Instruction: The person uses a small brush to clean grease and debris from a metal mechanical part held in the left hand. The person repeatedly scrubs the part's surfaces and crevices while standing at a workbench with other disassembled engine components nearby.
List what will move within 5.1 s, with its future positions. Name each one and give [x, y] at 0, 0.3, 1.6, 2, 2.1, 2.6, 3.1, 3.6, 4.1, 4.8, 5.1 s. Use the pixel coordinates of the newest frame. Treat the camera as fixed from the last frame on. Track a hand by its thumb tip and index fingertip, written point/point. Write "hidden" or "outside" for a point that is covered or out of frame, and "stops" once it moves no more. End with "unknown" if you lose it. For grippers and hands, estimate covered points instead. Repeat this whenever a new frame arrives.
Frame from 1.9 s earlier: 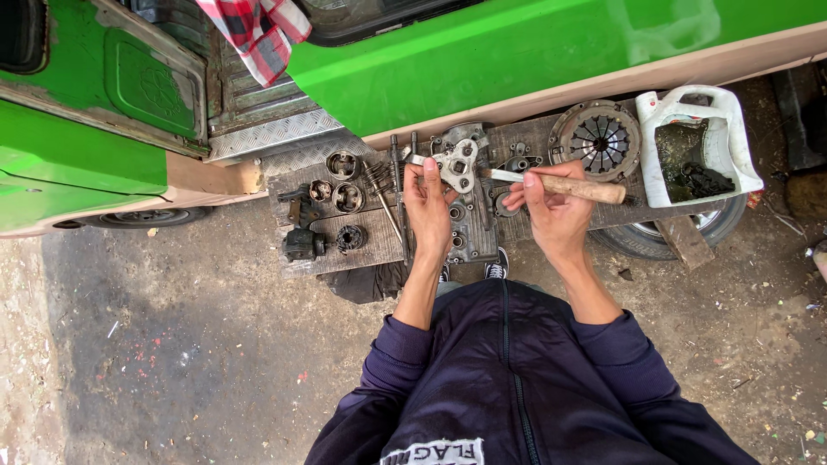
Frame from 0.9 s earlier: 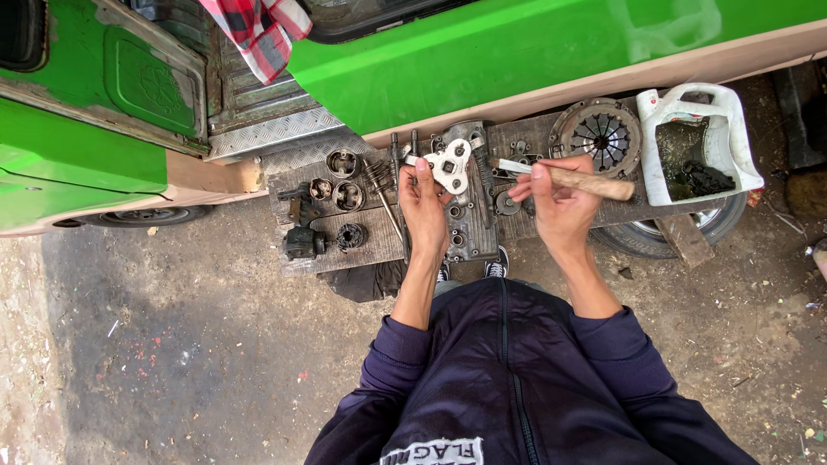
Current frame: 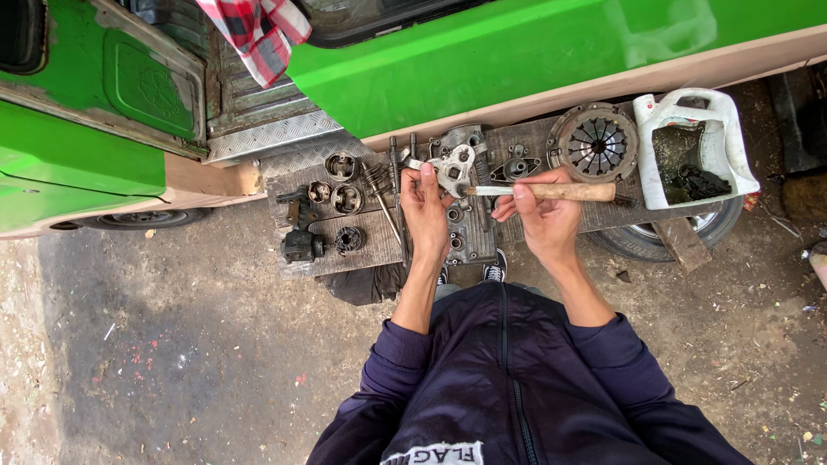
three-lobed metal part: [454, 171] [456, 171] [452, 165] [457, 169] [459, 175] [460, 177] [460, 178] [463, 179] [464, 182] [461, 188] [464, 190]
wooden-handled brush: [540, 191] [538, 196] [545, 191] [548, 190] [570, 185] [569, 170] [560, 170] [559, 172] [558, 171] [574, 168] [571, 165]
right hand: [522, 184]/[526, 181] [515, 192]/[522, 186] [524, 187]/[528, 182] [533, 182]/[532, 181] [547, 176]/[553, 169] [552, 161]/[551, 161] [530, 167]/[538, 162] [537, 165]/[542, 162] [533, 162]/[542, 159] [553, 160]/[554, 160] [549, 159]/[551, 159]

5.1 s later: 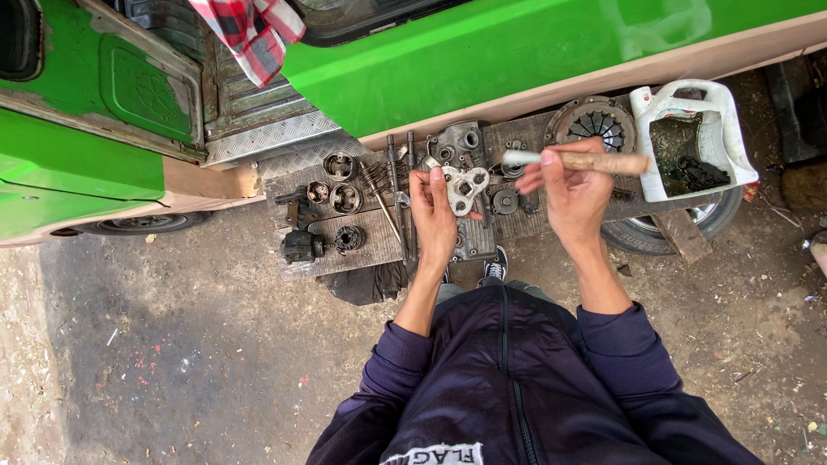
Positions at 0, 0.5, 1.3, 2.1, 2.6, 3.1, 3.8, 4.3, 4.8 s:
wooden-handled brush: [571, 160] [562, 169] [540, 165] [542, 166] [550, 161] [556, 156] [554, 174] [536, 183] [565, 173]
right hand: [549, 155]/[550, 155] [541, 162]/[541, 161] [523, 156]/[526, 158] [517, 164]/[520, 161] [522, 154]/[528, 149] [533, 150]/[539, 147] [535, 167]/[537, 165] [514, 177]/[518, 172] [544, 165]/[547, 161]

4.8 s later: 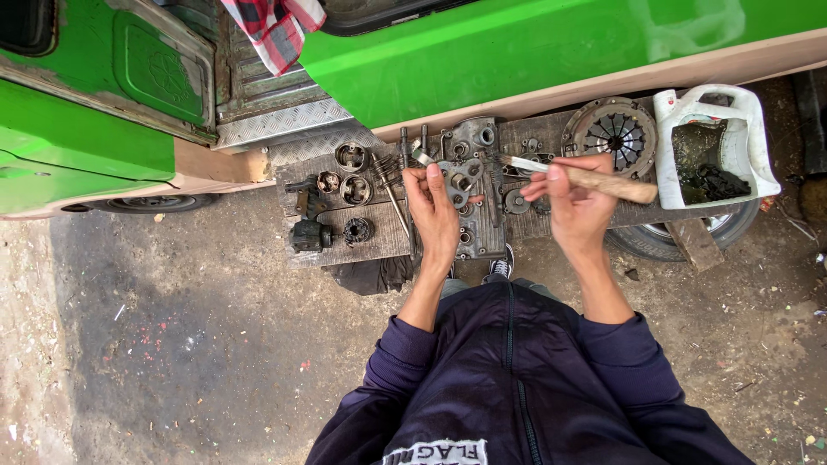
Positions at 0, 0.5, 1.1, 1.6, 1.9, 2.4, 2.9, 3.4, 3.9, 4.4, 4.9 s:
three-lobed metal part: [459, 180] [465, 181] [456, 180] [457, 177] [458, 176] [456, 174] [454, 177] [448, 177] [448, 174] [443, 186] [430, 191]
wooden-handled brush: [576, 177] [567, 166] [557, 167] [595, 171] [584, 171] [594, 169] [579, 169] [586, 172] [567, 178] [551, 184] [556, 195]
left hand: [430, 172]/[437, 181] [435, 173]/[443, 183] [422, 168]/[435, 179] [456, 173]/[441, 173] [461, 174]/[440, 174] [465, 181]/[438, 175] [458, 176]/[436, 171] [444, 176]/[434, 174] [442, 174]/[437, 172] [429, 182]/[437, 183] [413, 186]/[423, 187]
right hand: [555, 167]/[558, 163] [543, 161]/[550, 155] [532, 160]/[536, 158] [573, 156]/[579, 156] [559, 159]/[567, 157] [575, 158]/[573, 158] [560, 159]/[564, 159] [561, 158]/[569, 156] [547, 168]/[551, 166] [545, 173]/[537, 177] [547, 181]/[543, 183]

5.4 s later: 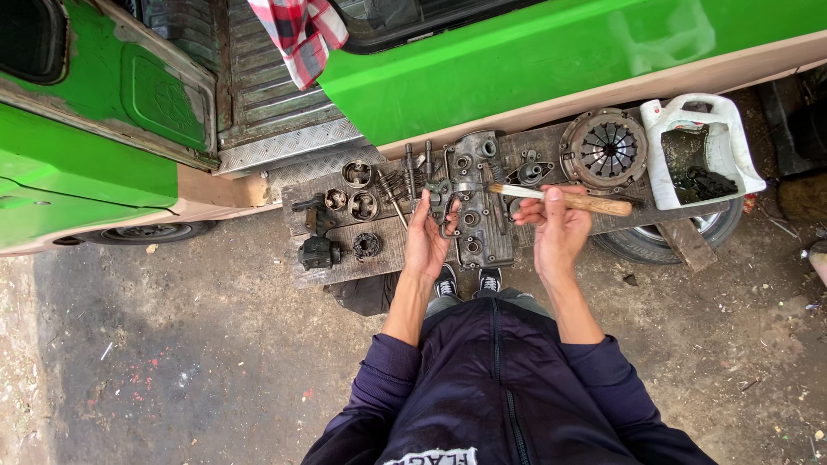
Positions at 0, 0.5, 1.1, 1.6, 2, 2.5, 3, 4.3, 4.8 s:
three-lobed metal part: [441, 196] [444, 191] [443, 192] [442, 191] [455, 189] [462, 198] [488, 218] [481, 212] [482, 213]
wooden-handled brush: [560, 198] [562, 185] [582, 178] [585, 179] [592, 182] [597, 174] [570, 154] [563, 147] [565, 144]
left hand: [423, 195]/[436, 195] [426, 188]/[443, 187] [426, 189]/[441, 186] [428, 188]/[437, 188] [448, 188]/[448, 182] [477, 207]/[457, 189] [505, 234]/[485, 204] [498, 224]/[484, 201] [499, 226]/[484, 201]
right hand: [553, 191]/[546, 193] [556, 180]/[548, 182] [570, 164]/[565, 170] [578, 167]/[570, 170] [574, 169]/[572, 170] [578, 172]/[581, 168] [543, 166]/[536, 166] [546, 157]/[536, 157] [538, 156]/[534, 157]

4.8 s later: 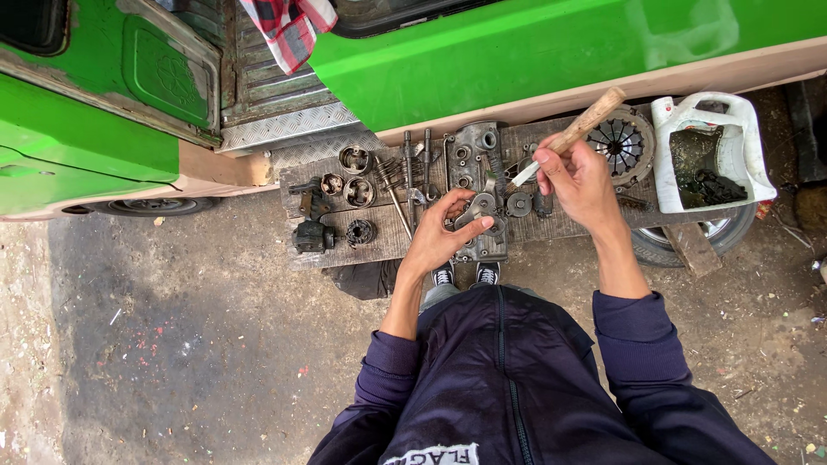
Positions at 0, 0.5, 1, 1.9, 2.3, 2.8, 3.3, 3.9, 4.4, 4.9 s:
three-lobed metal part: [476, 209] [474, 208] [477, 210] [473, 209] [473, 207] [473, 210] [473, 213] [484, 219] [506, 218] [503, 217]
wooden-handled brush: [565, 142] [568, 138] [558, 138] [573, 137] [559, 138] [559, 139] [557, 132] [562, 137] [608, 127] [583, 128]
left hand: [492, 223]/[479, 197] [490, 223]/[477, 197] [494, 223]/[480, 196] [491, 220]/[479, 195] [493, 218]/[481, 193] [487, 224]/[475, 198] [488, 230]/[475, 202] [497, 237]/[485, 207] [510, 243]/[501, 207] [505, 247]/[494, 212]
right hand: [535, 154]/[532, 153] [546, 149]/[536, 149] [532, 154]/[530, 152] [552, 147]/[542, 145] [534, 150]/[528, 150] [540, 149]/[532, 146] [534, 144]/[526, 147] [541, 147]/[534, 152] [586, 129]/[577, 140] [566, 136]/[554, 147]

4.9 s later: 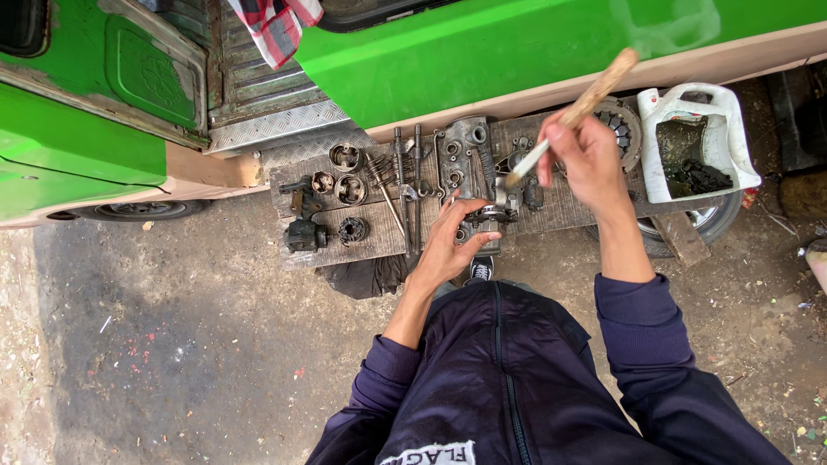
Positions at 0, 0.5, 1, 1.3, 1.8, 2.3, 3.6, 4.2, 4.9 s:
three-lobed metal part: [495, 211] [474, 202] [437, 182] [436, 169] [436, 167] [433, 164] [436, 167] [441, 166] [437, 157]
wooden-handled brush: [571, 119] [594, 119] [527, 187] [548, 193] [533, 200] [520, 207] [532, 205] [535, 215] [540, 207]
left hand: [497, 240]/[486, 206] [485, 215]/[466, 193] [432, 179]/[439, 176] [431, 172]/[435, 173] [431, 172]/[433, 172] [431, 168]/[431, 169] [433, 171]/[437, 170] [436, 170]/[440, 169] [434, 161]/[438, 162]
right hand: [555, 127]/[543, 139] [566, 114]/[559, 112] [502, 185]/[506, 183] [528, 183]/[532, 185] [515, 189]/[521, 188] [503, 196]/[508, 196] [513, 195]/[518, 194] [517, 200]/[519, 200] [520, 195]/[524, 193]

